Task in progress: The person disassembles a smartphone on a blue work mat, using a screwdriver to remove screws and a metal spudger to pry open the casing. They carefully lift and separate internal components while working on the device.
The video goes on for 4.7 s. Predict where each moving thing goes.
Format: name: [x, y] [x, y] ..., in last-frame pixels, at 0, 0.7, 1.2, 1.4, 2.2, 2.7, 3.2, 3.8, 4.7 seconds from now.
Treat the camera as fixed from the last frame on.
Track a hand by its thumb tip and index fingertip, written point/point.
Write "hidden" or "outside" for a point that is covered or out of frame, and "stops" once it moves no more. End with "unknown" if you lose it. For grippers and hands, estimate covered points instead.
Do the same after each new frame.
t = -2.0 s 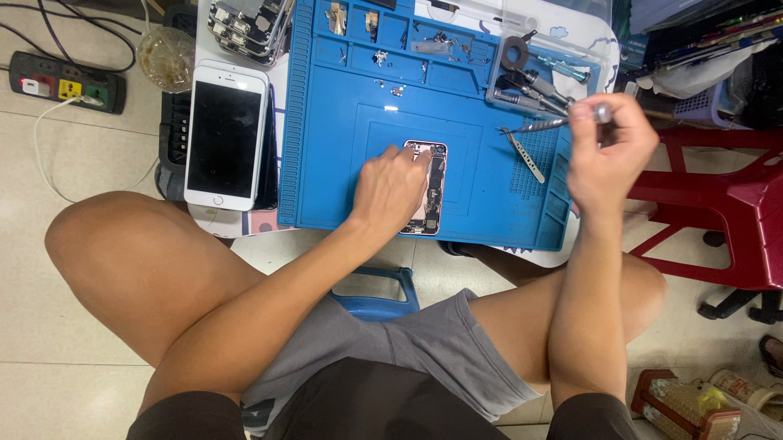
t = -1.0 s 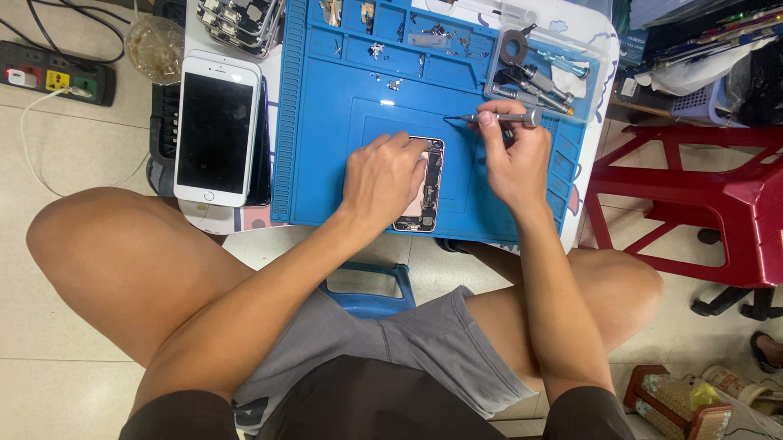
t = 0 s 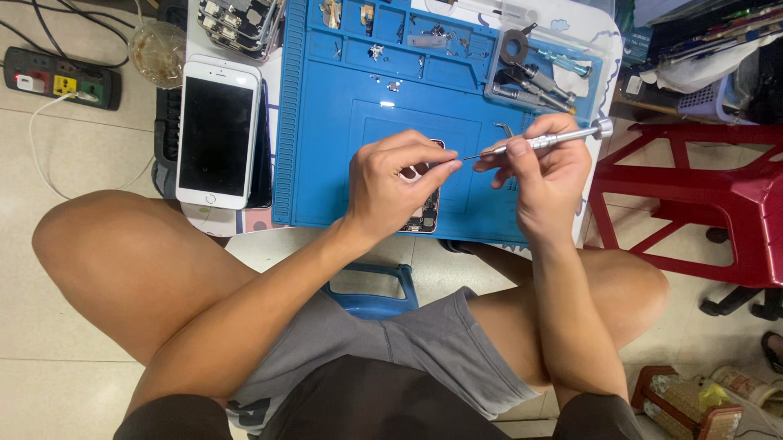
silver precision screwdriver: [541, 142] [537, 158] [531, 157] [531, 147] [484, 144] [479, 148] [479, 146] [474, 147] [469, 145]
left hand: [453, 160]/[459, 153] [448, 163]/[457, 160] [448, 165]/[453, 148] [441, 180]/[445, 147] [434, 201]/[433, 156] stops
right hand: [514, 141]/[529, 136] [505, 154]/[510, 154] [500, 152]/[504, 154] [504, 141]/[509, 143] [457, 143]/[465, 145] [455, 145]/[461, 149] [455, 145]/[460, 147] [449, 145]/[456, 148] [451, 141]/[482, 127]

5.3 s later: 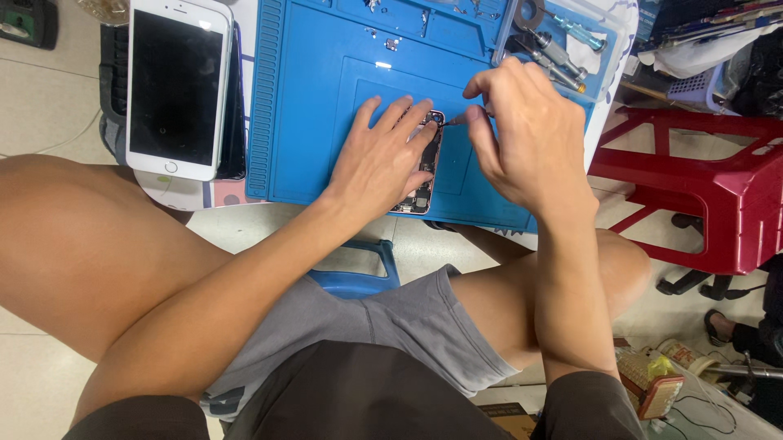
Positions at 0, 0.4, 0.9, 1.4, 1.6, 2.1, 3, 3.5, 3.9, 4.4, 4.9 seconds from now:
silver precision screwdriver: [472, 117] [472, 118] [471, 122] [600, 51] [600, 33] [578, 36] [566, 35] [567, 50] stops
left hand: [429, 177]/[430, 124] [429, 176]/[430, 124] [427, 177]/[432, 125] [437, 177]/[438, 120] [436, 175]/[439, 121] [432, 169]/[416, 115] [421, 166]/[418, 120] [411, 223]/[420, 167] [405, 217]/[422, 165] [388, 217]/[420, 169] [409, 184]/[424, 165]
right hand: [477, 104]/[476, 99] [486, 93]/[482, 103] [486, 95]/[484, 94] [646, 55]/[634, 55] [631, 41]/[630, 33] [605, 46]/[604, 29] [603, 47]/[589, 39] [519, 128]/[526, 115] [526, 143]/[540, 129] [437, 185]/[438, 184] [431, 182]/[439, 183]

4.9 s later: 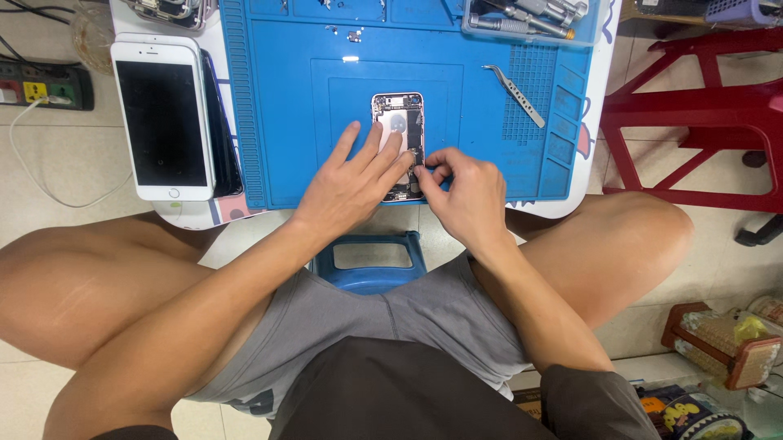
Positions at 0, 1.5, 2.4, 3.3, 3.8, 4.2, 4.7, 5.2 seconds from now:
left hand: [397, 172]/[409, 151] [393, 206]/[398, 141] [391, 206]/[396, 137] [393, 205]/[397, 135] [391, 208]/[396, 135] [393, 205]/[399, 145] [415, 189]/[377, 117] [405, 166]/[372, 107]
right hand: [419, 166]/[429, 165] [411, 159]/[428, 165] [389, 106]/[402, 104] [382, 108]/[378, 107] [392, 113]/[389, 110] [395, 115]/[392, 112] [395, 113]/[396, 118] [406, 115]/[387, 109]

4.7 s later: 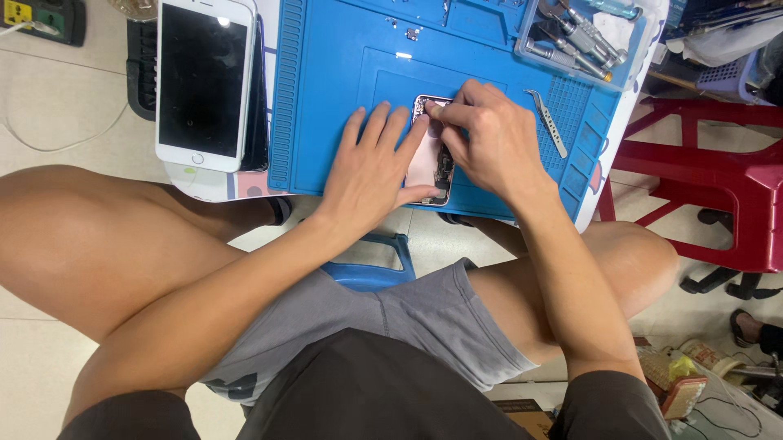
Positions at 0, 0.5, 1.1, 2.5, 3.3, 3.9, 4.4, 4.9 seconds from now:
silver precision screwdriver: [591, 32] [591, 32] [591, 32] [591, 32] [591, 32] [591, 32] [591, 30] [620, 33]
left hand: [441, 195]/[421, 117] [433, 171]/[417, 106] [424, 178]/[422, 109] [430, 182]/[416, 107] [430, 199]/[418, 105] [429, 217]/[452, 156] [430, 200]/[448, 165] [466, 176]/[472, 161]
right hand: [440, 116]/[438, 121] [451, 121]/[432, 111] [492, 148]/[490, 150] [446, 156]/[466, 166] [561, 127]/[560, 131] [618, 45]/[613, 45] [613, 37]/[613, 41] [622, 34]/[625, 30]

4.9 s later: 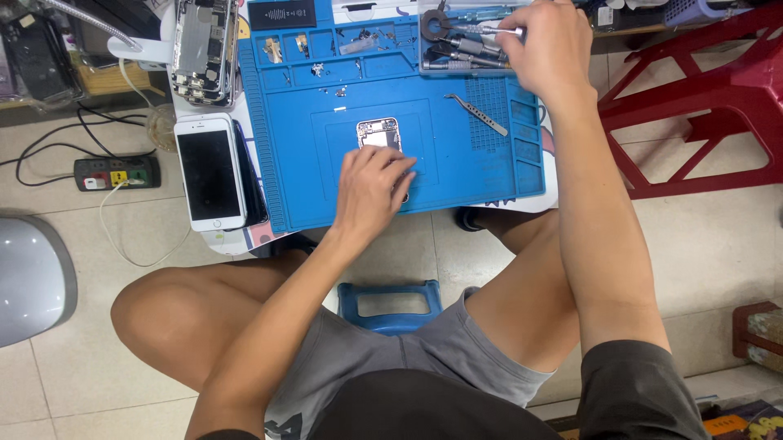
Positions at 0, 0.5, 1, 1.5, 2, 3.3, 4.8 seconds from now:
silver precision screwdriver: [499, 31] [509, 151] [479, 132] [492, 104] [504, 81] [457, 66] [438, 135]
opened pink smartphone chassis: [383, 160] [392, 190] [392, 179] [406, 157] stops
left hand: [413, 174]/[413, 161] [441, 171]/[436, 179] [448, 152]/[441, 156] [393, 115]/[401, 121] [408, 99]/[421, 98] [406, 92]/[418, 91] [414, 167]/[414, 134]
right hand: [500, 31]/[504, 28] [493, 120]/[490, 125] [450, 117]/[456, 119] [460, 88]/[463, 92] [473, 75]/[471, 82] [445, 76]/[447, 83] [426, 141]/[431, 146]

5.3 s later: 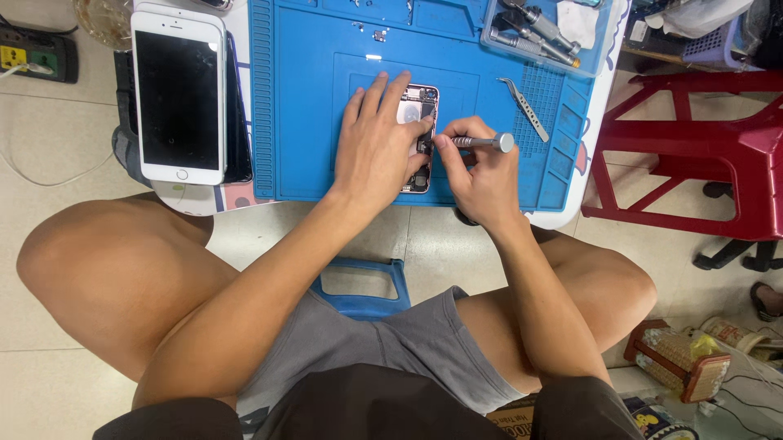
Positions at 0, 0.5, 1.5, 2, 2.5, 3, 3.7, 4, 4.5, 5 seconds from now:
silver precision screwdriver: [471, 142] [466, 144] [455, 139] [450, 130] [449, 132] [449, 133] [452, 130] [454, 131] [453, 132] [535, 107]
left hand: [423, 157]/[431, 122] [421, 158]/[430, 123] [419, 156]/[430, 120] [419, 156]/[430, 120] [425, 161]/[430, 120] [422, 161]/[429, 122] [424, 162]/[430, 120] [425, 161]/[430, 120] [420, 171]/[430, 121] [411, 144]/[427, 120]
right hand: [439, 134]/[442, 141] [438, 139]/[439, 143] [427, 133]/[431, 134] [425, 138]/[467, 100] [458, 118]/[465, 100] [449, 118]/[467, 102] [458, 123]/[463, 102] [452, 120]/[471, 106] [448, 124]/[458, 107] [539, 101]/[527, 78]

